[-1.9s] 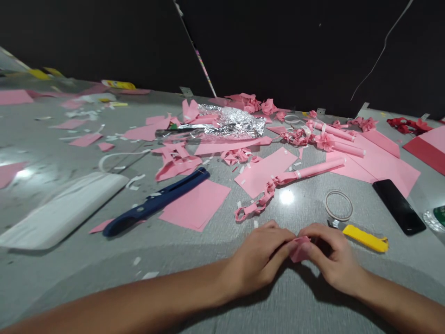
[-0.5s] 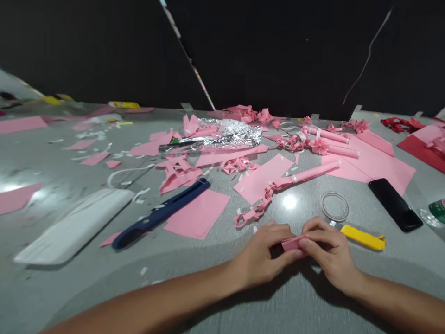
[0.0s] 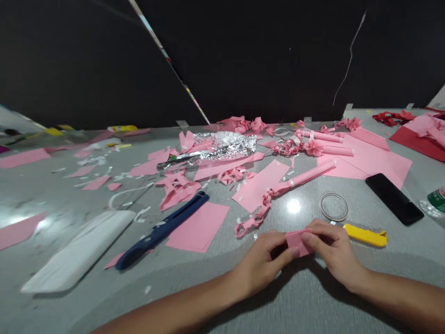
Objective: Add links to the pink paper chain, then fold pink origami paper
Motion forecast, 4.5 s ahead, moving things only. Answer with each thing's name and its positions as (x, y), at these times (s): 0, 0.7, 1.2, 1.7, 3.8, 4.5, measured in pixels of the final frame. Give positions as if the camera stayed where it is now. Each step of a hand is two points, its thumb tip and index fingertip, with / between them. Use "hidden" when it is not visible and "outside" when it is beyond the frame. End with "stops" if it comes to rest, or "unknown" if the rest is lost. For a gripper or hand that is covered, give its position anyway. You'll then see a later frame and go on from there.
small folded pink paper square: (299, 242) (301, 240) (307, 232) (301, 238) (302, 244) (302, 249)
left hand: (302, 248)/(300, 256) (301, 252)/(299, 259) (299, 264)/(288, 246) (288, 249)/(289, 245) (295, 243)/(289, 258) (291, 242)/(287, 264)
right hand: (302, 235)/(300, 252) (300, 233)/(305, 251) (307, 228)/(308, 245) (303, 237)/(301, 251) (295, 247)/(298, 260) (294, 247)/(307, 268)

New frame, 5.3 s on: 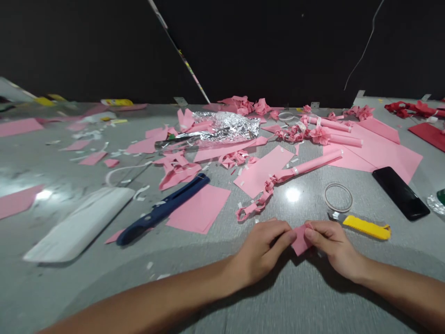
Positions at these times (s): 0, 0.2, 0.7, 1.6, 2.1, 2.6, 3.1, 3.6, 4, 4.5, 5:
small folded pink paper square: (301, 239) (302, 237) (302, 237) (303, 243) (302, 233) (301, 231) (300, 227) (299, 226) (299, 239) stops
left hand: (295, 230)/(287, 251) (295, 229)/(286, 251) (296, 234)/(288, 254) (300, 238)/(289, 253) (292, 230)/(289, 246) (291, 228)/(288, 243) (288, 223)/(284, 241) (289, 224)/(285, 242) (294, 228)/(293, 234) (295, 231)/(292, 242) (294, 230)/(288, 244)
right hand: (304, 228)/(311, 254) (303, 229)/(312, 252) (299, 232)/(306, 251) (298, 239)/(301, 254) (295, 240)/(298, 256) (302, 235)/(299, 257) (292, 240)/(296, 258) (298, 234)/(300, 252) (302, 231)/(311, 249) (303, 226)/(304, 245) (301, 228)/(301, 245)

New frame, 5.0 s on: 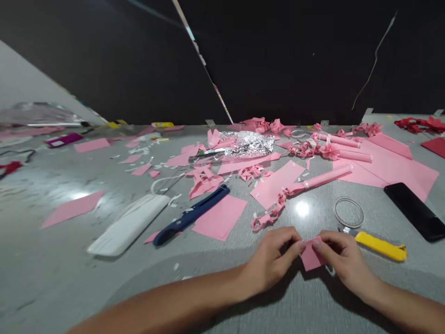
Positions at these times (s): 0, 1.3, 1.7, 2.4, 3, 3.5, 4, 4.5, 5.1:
small folded pink paper square: (312, 254) (310, 254) (302, 241) (302, 237) (302, 241) stops
left hand: (305, 242)/(299, 257) (309, 246)/(308, 251) (304, 232)/(300, 239) (305, 229)/(299, 239) (305, 228)/(300, 241) (306, 233)/(304, 244) (307, 233)/(309, 241) (307, 233)/(308, 239) (306, 235)/(306, 235)
right hand: (311, 240)/(312, 258) (308, 245)/(310, 262) (310, 244)/(304, 249) (310, 242)/(303, 250) (315, 243)/(306, 247) (307, 253)/(299, 252) (307, 250)/(303, 229) (308, 247)/(303, 235) (311, 242)/(305, 232)

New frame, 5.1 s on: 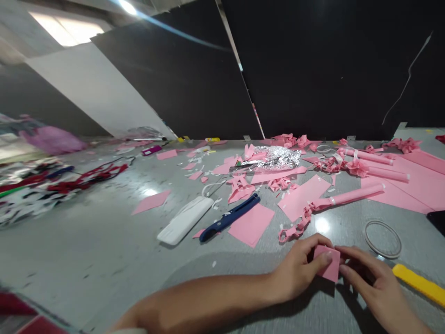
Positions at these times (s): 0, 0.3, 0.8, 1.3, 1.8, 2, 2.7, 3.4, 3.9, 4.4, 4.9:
small folded pink paper square: (328, 263) (329, 264) (331, 265) (337, 258) (341, 255) (340, 253) (331, 280) (341, 259) (339, 265) (340, 264) (341, 261)
left hand: (334, 254)/(333, 255) (334, 253)/(333, 255) (334, 253)/(333, 258) (336, 257)/(337, 255) (333, 258)/(339, 256) (331, 254)/(338, 251) (327, 273)/(333, 270) (338, 267)/(339, 248) (334, 260)/(337, 254) (333, 259)/(338, 254) (329, 256)/(335, 254)
right hand: (339, 264)/(331, 251) (340, 263)/(332, 253) (341, 262)/(331, 261) (348, 255)/(338, 252) (348, 255)/(341, 250) (348, 256)/(342, 250) (351, 254)/(344, 253) (340, 260)/(336, 269) (339, 260)/(336, 275) (340, 257)/(340, 273) (341, 253)/(337, 267)

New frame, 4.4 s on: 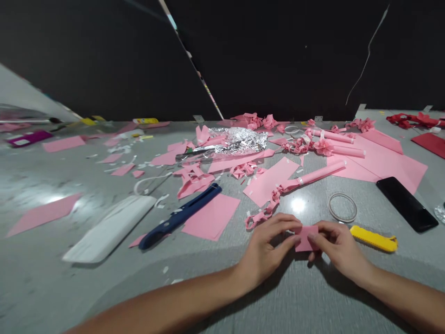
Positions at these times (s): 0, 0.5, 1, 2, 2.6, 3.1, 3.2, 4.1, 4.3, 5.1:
left hand: (299, 236)/(303, 230) (296, 234)/(301, 231) (294, 236)/(303, 240) (303, 236)/(299, 226) (305, 237)/(305, 235) stops
right hand: (305, 233)/(306, 246) (306, 229)/(303, 242) (309, 227)/(305, 245) (308, 228)/(303, 247) (309, 230)/(299, 247) (313, 223)/(307, 250) (313, 222)/(307, 249) (310, 227)/(301, 242) stops

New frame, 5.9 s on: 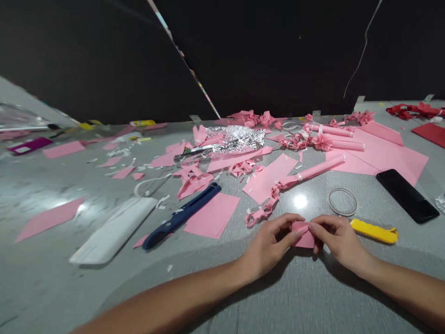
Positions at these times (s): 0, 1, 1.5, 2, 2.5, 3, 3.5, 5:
small folded pink paper square: (303, 235) (302, 236) (302, 241) (303, 234) (302, 236) (305, 226) (304, 220) (301, 229)
left hand: (305, 230)/(306, 224) (305, 230)/(306, 220) (305, 229)/(309, 224) (298, 225)/(297, 223) (296, 226)/(296, 224) (302, 240)/(304, 240) (297, 231)/(300, 233) (295, 226)/(294, 223)
right hand: (306, 222)/(303, 237) (304, 226)/(305, 246) (302, 228)/(307, 250) (308, 223)/(305, 242) (302, 229)/(305, 240) (305, 220)/(305, 232) (306, 221)/(302, 228) (300, 232)/(298, 239)

